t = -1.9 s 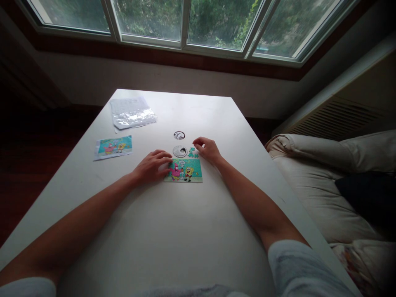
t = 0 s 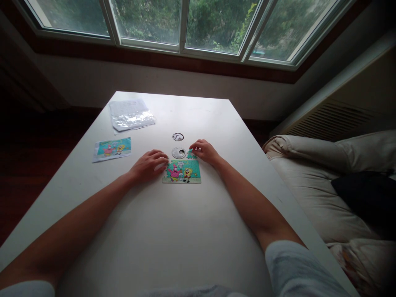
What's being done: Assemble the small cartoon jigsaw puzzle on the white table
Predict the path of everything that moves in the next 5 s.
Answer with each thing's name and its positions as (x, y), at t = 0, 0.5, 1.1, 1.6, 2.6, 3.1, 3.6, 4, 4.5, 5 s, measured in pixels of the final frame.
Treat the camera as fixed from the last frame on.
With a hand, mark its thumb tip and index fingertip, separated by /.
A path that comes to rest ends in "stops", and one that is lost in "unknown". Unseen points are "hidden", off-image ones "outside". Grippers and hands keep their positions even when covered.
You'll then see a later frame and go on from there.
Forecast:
left hand: (165, 167)/(170, 164) (163, 161)/(167, 156) (165, 161)/(169, 156) (178, 182)/(179, 160) (178, 177)/(177, 161) (176, 168)/(174, 155) (174, 168)/(177, 157) (176, 170)/(178, 159) (178, 170)/(179, 158) (178, 174)/(180, 161)
right hand: (194, 151)/(190, 150) (189, 149)/(188, 150) (183, 180)/(186, 160) (186, 182)/(189, 161) (185, 178)/(187, 159) (182, 170)/(184, 154) (183, 167)/(183, 157) (183, 169)/(181, 158) (183, 166)/(182, 158) (184, 167)/(182, 161)

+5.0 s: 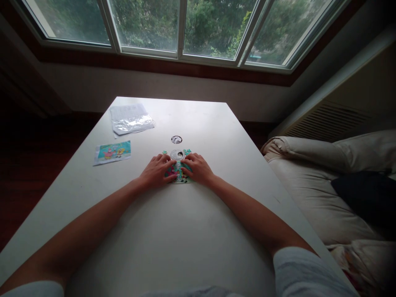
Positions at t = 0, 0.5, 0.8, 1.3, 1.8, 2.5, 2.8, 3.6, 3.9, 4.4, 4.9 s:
left hand: (177, 176)/(178, 163) (176, 176)/(178, 163) (177, 176)/(178, 163) (176, 176)/(178, 163) (169, 162)/(169, 155) (163, 154)/(165, 153) (163, 157)/(166, 155) (173, 159)/(174, 164) (176, 157)/(174, 162) stops
right hand: (182, 169)/(180, 163) (182, 168)/(180, 163) (182, 168)/(181, 163) (183, 168)/(181, 163) (183, 168)/(182, 164) (178, 181)/(181, 162) (182, 189)/(182, 165) (185, 187)/(183, 164) (185, 186)/(185, 164) (182, 186)/(183, 162) (181, 185)/(183, 162)

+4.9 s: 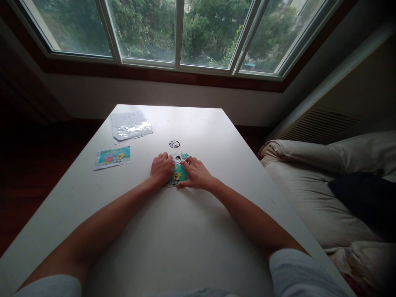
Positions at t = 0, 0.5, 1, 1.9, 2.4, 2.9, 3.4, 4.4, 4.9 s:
left hand: (174, 161)/(171, 163) (173, 161)/(170, 164) (176, 157)/(175, 160) (162, 162)/(164, 160) (162, 161)/(162, 160) (160, 161)/(164, 162) (160, 162)/(166, 161) (163, 163)/(168, 165) (163, 163)/(167, 165)

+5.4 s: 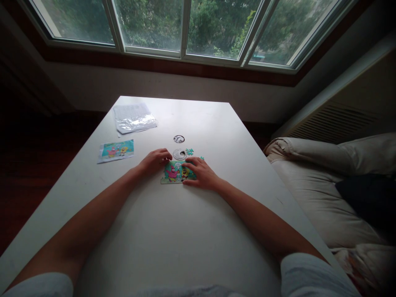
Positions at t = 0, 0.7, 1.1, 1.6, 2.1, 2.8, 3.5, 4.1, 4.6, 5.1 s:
small teal jigsaw piece: (168, 161) (166, 163) (166, 163) (166, 163) hidden hidden hidden (177, 159) stops
small teal jigsaw piece: (190, 152) (190, 152) (190, 152) (190, 152) (190, 151) (189, 152) (188, 151) (180, 158) (180, 157) (189, 150)
left hand: (167, 161)/(171, 162) (165, 162)/(167, 164) (166, 162)/(168, 164) (165, 162)/(168, 164) (168, 166)/(170, 164) (172, 171)/(173, 165) (173, 171)/(175, 163) (177, 159)/(178, 157) (177, 161)/(177, 158) (175, 159)/(172, 158)
right hand: (184, 183)/(182, 166) (184, 183)/(182, 166) (184, 183)/(182, 166) (184, 183)/(182, 166) (190, 154)/(188, 151) (192, 155)/(189, 154) (192, 157)/(191, 156) (181, 162)/(181, 156) (180, 162)/(181, 157) (194, 152)/(193, 150)

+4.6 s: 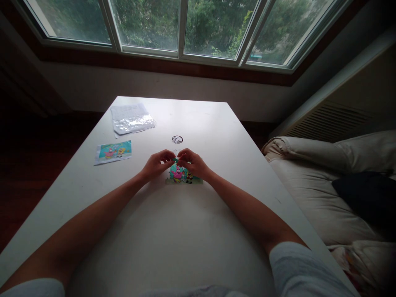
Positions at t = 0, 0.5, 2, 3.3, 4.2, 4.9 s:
small teal jigsaw piece: (175, 159) (172, 158) (165, 157) (166, 160) hidden (170, 158)
small teal jigsaw piece: (178, 158) (187, 151) (187, 150) (180, 154) (175, 157) (174, 160)
left hand: (175, 162)/(175, 158) (173, 160)/(170, 159) (163, 158)/(166, 157) (163, 159)/(169, 157) (169, 158)/(171, 157) (169, 157)/(170, 157)
right hand: (178, 163)/(179, 158) (192, 152)/(191, 150) (186, 152)/(184, 149) (181, 155)/(183, 153) (177, 158)/(180, 157) (176, 160)/(176, 159)

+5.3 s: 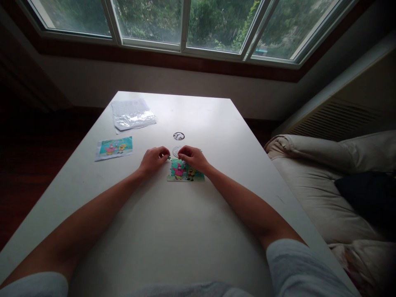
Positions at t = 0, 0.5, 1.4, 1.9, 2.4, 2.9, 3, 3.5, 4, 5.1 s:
small teal jigsaw piece: (200, 151) (200, 151) (200, 151) (200, 151) (200, 151) (192, 151) (192, 151) (182, 153) (178, 156) (199, 151)
right hand: (179, 156)/(179, 156) (178, 162)/(177, 161) (179, 163)/(177, 162) (178, 162)/(177, 162) (196, 148)/(193, 147) (193, 152)/(193, 150) (193, 152)/(193, 150) (184, 154)/(181, 148) (179, 156)/(181, 153) (200, 152)/(199, 151)

